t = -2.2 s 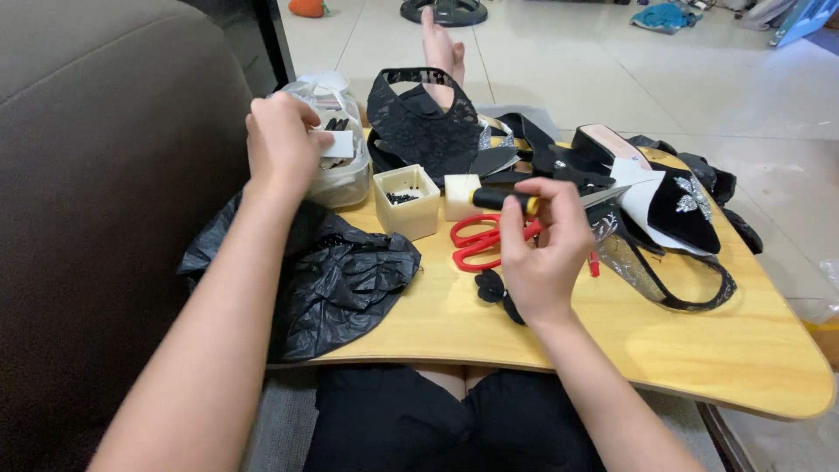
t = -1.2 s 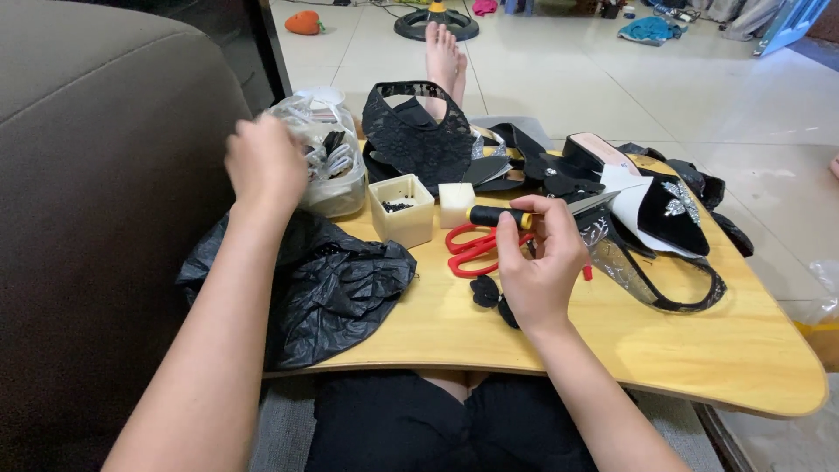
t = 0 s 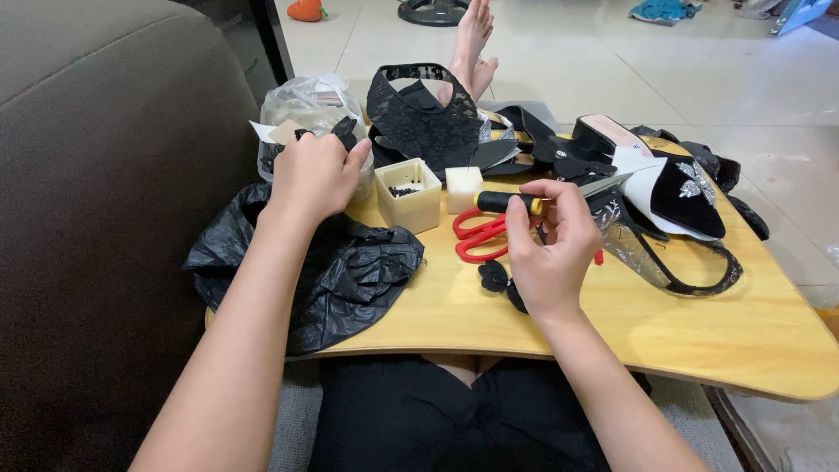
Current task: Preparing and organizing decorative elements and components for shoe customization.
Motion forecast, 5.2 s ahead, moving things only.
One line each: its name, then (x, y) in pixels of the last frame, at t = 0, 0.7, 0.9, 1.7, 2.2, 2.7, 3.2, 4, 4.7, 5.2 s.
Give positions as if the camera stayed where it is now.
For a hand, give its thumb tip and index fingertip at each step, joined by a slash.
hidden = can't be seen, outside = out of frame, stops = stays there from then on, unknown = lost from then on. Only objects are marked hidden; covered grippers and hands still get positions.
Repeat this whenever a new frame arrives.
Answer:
left hand: (363, 145)/(338, 188) (352, 132)/(337, 125) (353, 130)/(337, 124) (358, 140)/(342, 124) (364, 144)/(344, 134) (357, 143)/(338, 136) (357, 148)/(337, 137) (355, 144)/(336, 134) (358, 143)/(334, 132) (336, 140)/(322, 140)

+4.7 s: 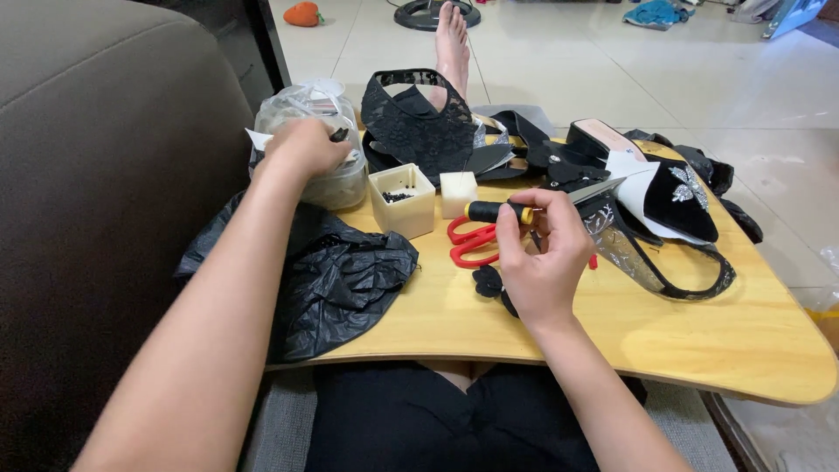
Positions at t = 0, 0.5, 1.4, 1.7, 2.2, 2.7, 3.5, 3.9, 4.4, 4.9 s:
black thread spool with yellow ends: (498, 212) (498, 211) (495, 215) (485, 224) (472, 215) (462, 219) (462, 222) (457, 215) (452, 220) (452, 231)
left hand: (353, 148)/(329, 137) (331, 145)/(317, 145) (422, 174)/(413, 189) (426, 214)/(406, 206) (410, 219)/(357, 163) (448, 217)/(453, 183) (434, 211)/(442, 229) (438, 206)/(445, 210) (439, 210)/(446, 209) (459, 228)/(464, 228)
right hand: (504, 211)/(518, 194) (503, 210)/(517, 196) (503, 213)/(508, 198) (492, 222)/(496, 209) (479, 229)/(493, 204) (469, 236)/(482, 210) (472, 233)/(488, 193) (461, 234)/(495, 189) (474, 218)/(478, 210) (469, 223)/(470, 226)

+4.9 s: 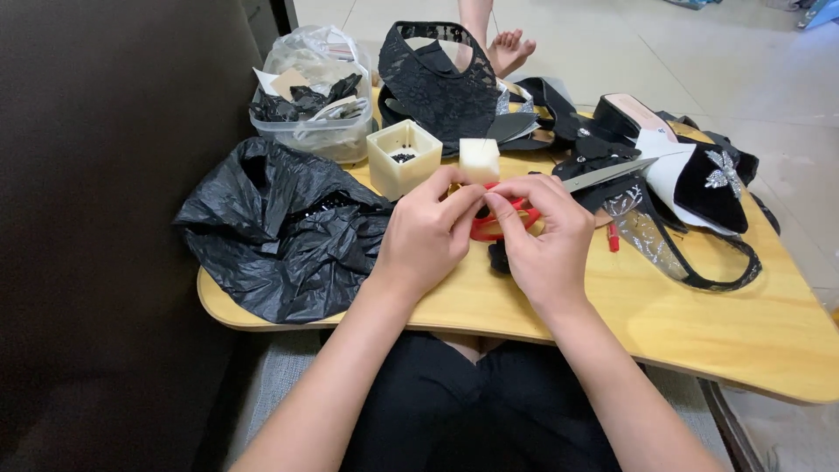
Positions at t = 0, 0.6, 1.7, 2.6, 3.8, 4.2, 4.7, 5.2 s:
black thread spool with yellow ends: (467, 201) (466, 204) (450, 202) (453, 194) (445, 196) stops
red-handled scissors: (530, 203) (530, 203) (530, 203) (530, 203) (551, 194) (577, 191) (479, 121) (287, 115)
red seam ripper with clear cap: (612, 235) (612, 235) (612, 235) hidden (604, 152) (651, 160) (654, 160) (633, 162)
left hand: (478, 196)/(483, 196) (476, 192)/(479, 192) (441, 190)/(441, 187) (452, 175)/(444, 183) (536, 207)/(518, 195) (565, 206)/(549, 195) (463, 53)/(475, 59) (286, 57)/(288, 63)
right hand: (489, 191)/(490, 195) (536, 174)/(527, 184) (499, 185)/(502, 181) (611, 215)/(627, 224) (616, 157)/(593, 134) (666, 169)/(660, 129) (655, 172)/(667, 139) (637, 177)/(640, 140)

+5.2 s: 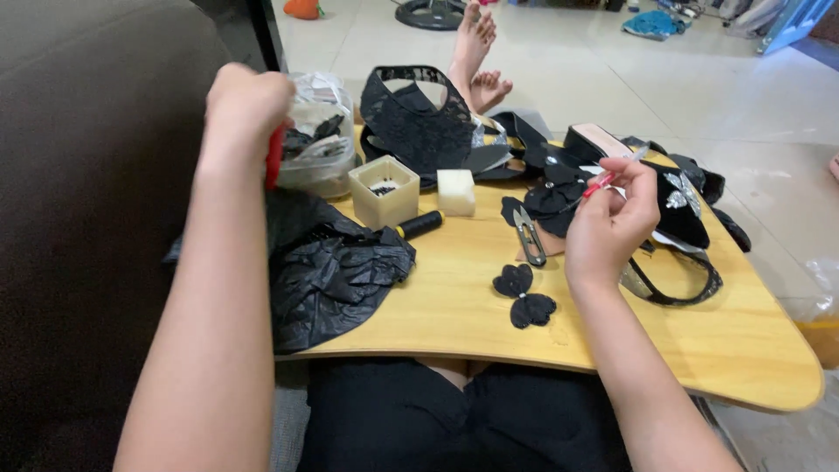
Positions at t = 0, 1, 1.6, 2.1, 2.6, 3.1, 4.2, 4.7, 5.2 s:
red-handled scissors: (275, 151) (288, 124) stops
red seam ripper with clear cap: (599, 184) (558, 168) (522, 136) (520, 144) (513, 186) (505, 228) (499, 245) stops
left hand: (274, 98)/(276, 102) (462, 166)/(463, 159) (469, 155)/(461, 164) (463, 146)/(459, 155) (455, 167)/(458, 173) (469, 208)/(471, 211) (469, 215)/(474, 203) stops
right hand: (604, 197)/(604, 163) (541, 164)/(536, 161) (517, 135)/(508, 138) (504, 144)/(506, 135) (523, 152)/(510, 160) (490, 190)/(485, 192) (475, 209)/(478, 215) stops

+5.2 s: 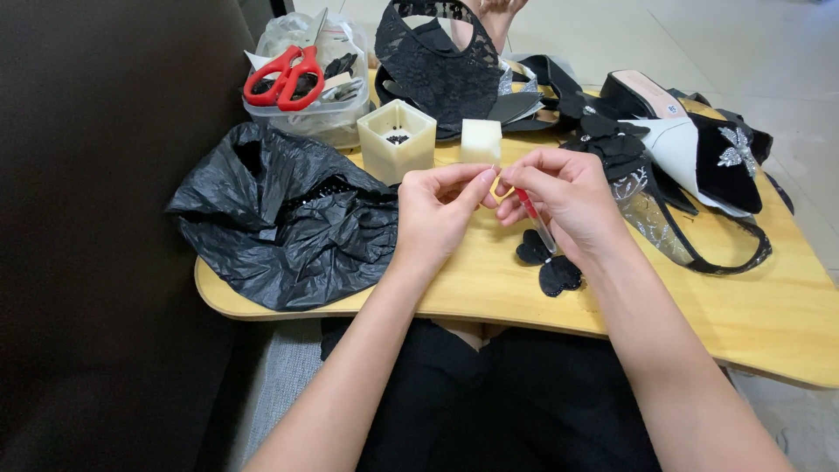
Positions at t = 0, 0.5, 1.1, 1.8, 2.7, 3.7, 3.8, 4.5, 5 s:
red seam ripper with clear cap: (528, 207) (530, 207) (530, 208) (504, 174) (557, 150) (536, 147) (528, 145) (512, 185) (547, 164)
left hand: (491, 176)/(498, 167) (493, 175)/(500, 165) (497, 178)/(504, 170) (493, 178)/(492, 179) (456, 170)/(462, 139) (464, 160)/(446, 139) (464, 162)/(446, 141) (468, 169)/(457, 155) (466, 174)/(460, 163)
right hand: (504, 171)/(504, 177) (504, 170)/(505, 177) (502, 172)/(504, 178) (505, 177)/(499, 163) (566, 146)/(568, 130) (529, 150)/(572, 116) (523, 150)/(563, 121) (511, 136)/(537, 128) (554, 113)/(575, 104)

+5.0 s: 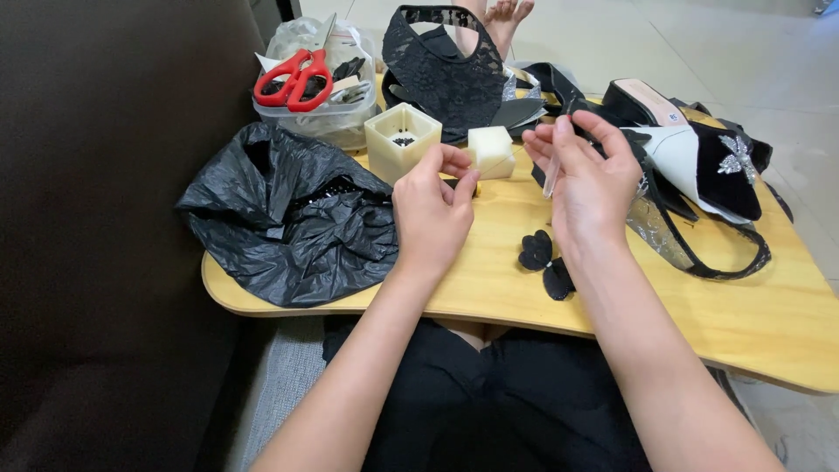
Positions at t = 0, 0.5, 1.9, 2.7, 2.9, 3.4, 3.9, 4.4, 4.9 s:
red seam ripper with clear cap: (553, 168) (590, 131) (526, 147) (538, 141) (541, 140) (540, 141) (569, 128) (523, 144) (512, 154)
left hand: (473, 176)/(468, 165) (470, 182)/(467, 170) (497, 179)/(500, 166) (477, 162)/(487, 158) (477, 161)/(487, 160) (481, 161)/(488, 157) (484, 163)/(488, 159) (503, 176)/(486, 140) (493, 177)/(486, 153)
right hand: (561, 118)/(581, 110) (593, 116)/(613, 109) (506, 153)/(542, 113) (519, 143)/(552, 108) (524, 141)/(559, 109) (523, 141)/(555, 109) (559, 130)/(580, 108) (509, 153)/(535, 119) (496, 160)/(521, 121)

